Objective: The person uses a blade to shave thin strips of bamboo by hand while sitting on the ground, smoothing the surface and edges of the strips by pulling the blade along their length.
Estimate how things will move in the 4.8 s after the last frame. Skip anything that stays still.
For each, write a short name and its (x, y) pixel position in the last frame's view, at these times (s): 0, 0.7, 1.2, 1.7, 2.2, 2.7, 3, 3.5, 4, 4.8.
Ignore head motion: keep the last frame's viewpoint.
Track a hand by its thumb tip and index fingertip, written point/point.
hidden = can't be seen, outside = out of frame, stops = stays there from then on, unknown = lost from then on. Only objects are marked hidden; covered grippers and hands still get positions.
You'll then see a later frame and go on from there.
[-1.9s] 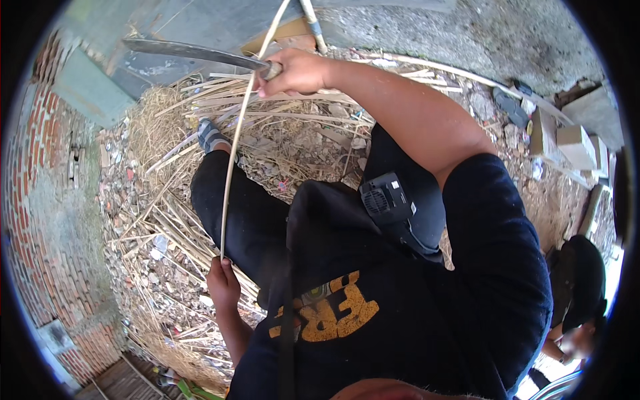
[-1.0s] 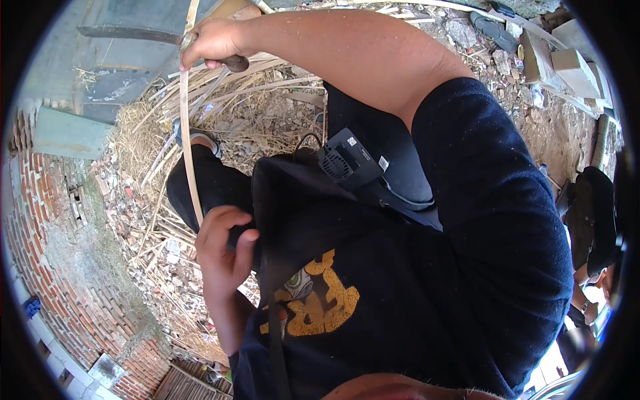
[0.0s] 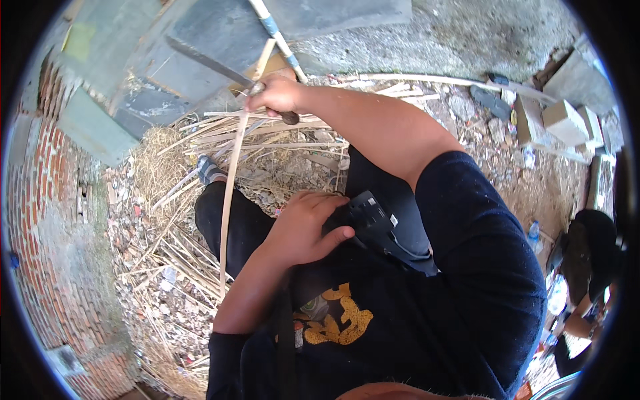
machete with wooden handle: (232, 75) (230, 70) (213, 85) (234, 172) (234, 134) (230, 118) (243, 112) (236, 115) (232, 134) (230, 114)
long thin bamboo strip: (233, 165) (241, 150) (238, 170) (241, 176) (240, 173) (236, 174) (244, 173) (242, 169) (238, 177) (236, 167)
left hand: (353, 236)/(344, 200) (240, 231)/(219, 218) (237, 277)/(238, 281) (239, 277)/(245, 287) (242, 275)/(245, 281) (241, 273)/(245, 281) (242, 270)/(245, 279) (242, 271)/(246, 281) (238, 275)/(241, 283) (230, 264)/(233, 277)
right hand: (248, 109)/(253, 105) (256, 108)/(257, 104) (247, 123)/(250, 119) (274, 142)/(269, 139) (278, 122)/(276, 118) (270, 117)/(273, 107) (284, 115)/(282, 100) (277, 118)/(278, 103) (272, 130)/(274, 116) (269, 114)/(269, 111)

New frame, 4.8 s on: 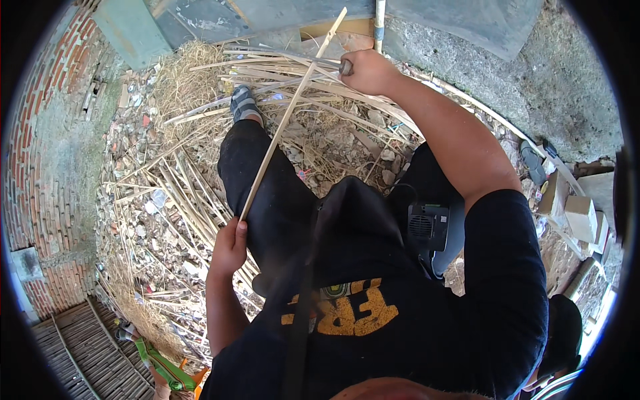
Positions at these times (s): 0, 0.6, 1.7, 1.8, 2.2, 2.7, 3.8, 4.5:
machete with wooden handle: (302, 58) (282, 112) (280, 109) (281, 121) (292, 102) (295, 63) (310, 59) (295, 95)
right hand: (346, 77)/(345, 73) (342, 105)/(339, 101) (331, 109)/(329, 102) (332, 110)/(330, 104) (340, 103)/(334, 95) (342, 84)/(340, 78) (352, 78)/(355, 73) (348, 103)/(343, 98)

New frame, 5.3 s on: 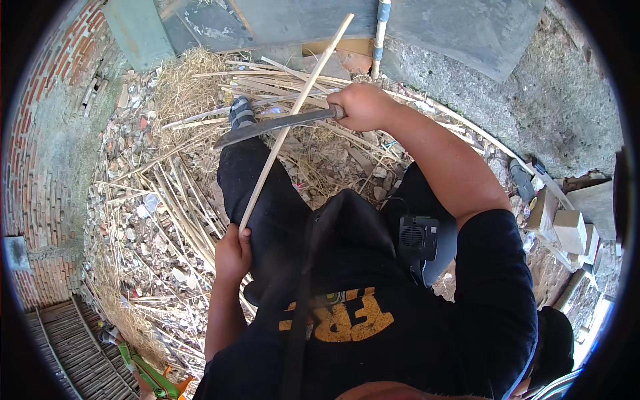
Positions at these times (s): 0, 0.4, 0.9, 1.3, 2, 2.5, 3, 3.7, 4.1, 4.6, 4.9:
machete with wooden handle: (290, 121) (289, 117) (296, 117) (292, 118) (311, 78) (290, 100) (289, 133) (287, 117) (287, 119) (297, 97) (288, 123)
long thin bamboo strip: (290, 121) (287, 125) (293, 129) (292, 128) (292, 124) (283, 132) (295, 145) (287, 137) (289, 136) (285, 123) (287, 133)
left hand: (246, 228)/(240, 238) (251, 225)/(242, 235) (254, 223)/(245, 231) (254, 224)/(244, 233) (248, 224)/(241, 235) (247, 241)/(244, 253) stops
right hand: (341, 119)/(340, 109) (341, 120)/(341, 109) (344, 118)/(346, 108) (343, 118)/(343, 110) (346, 97)/(343, 92) (339, 114)/(340, 105) (340, 120)/(341, 115) (337, 117)/(335, 110) (341, 120)/(335, 113) (344, 109)/(343, 103) (347, 117)/(342, 114)

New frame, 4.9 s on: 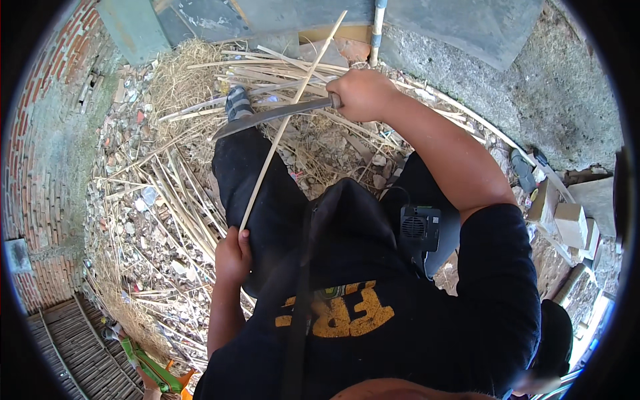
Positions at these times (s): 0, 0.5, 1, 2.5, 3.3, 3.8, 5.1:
machete with wooden handle: (286, 110) (305, 61) (311, 60) (322, 36) (311, 57) (317, 53) (290, 91)
right hand: (347, 104)/(342, 101) (359, 85)/(357, 81) (357, 80)/(355, 75) (358, 65)/(361, 60) (357, 76)/(355, 68) (357, 75)/(360, 68) (343, 100)/(343, 90)

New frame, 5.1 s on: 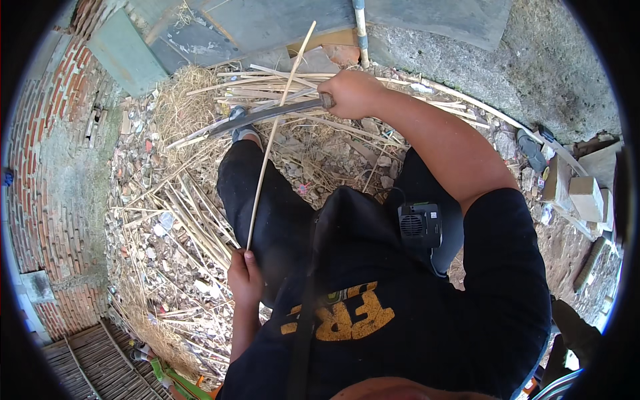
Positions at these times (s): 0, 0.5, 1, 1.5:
machete with wooden handle: (280, 110) (293, 93) (273, 123) (278, 136)
long thin bamboo strip: (272, 135) (280, 140) (277, 133) (283, 144)
right hand: (332, 110)/(331, 99) (334, 104)/(334, 97) (326, 121)/(321, 116) (330, 128)/(328, 120)

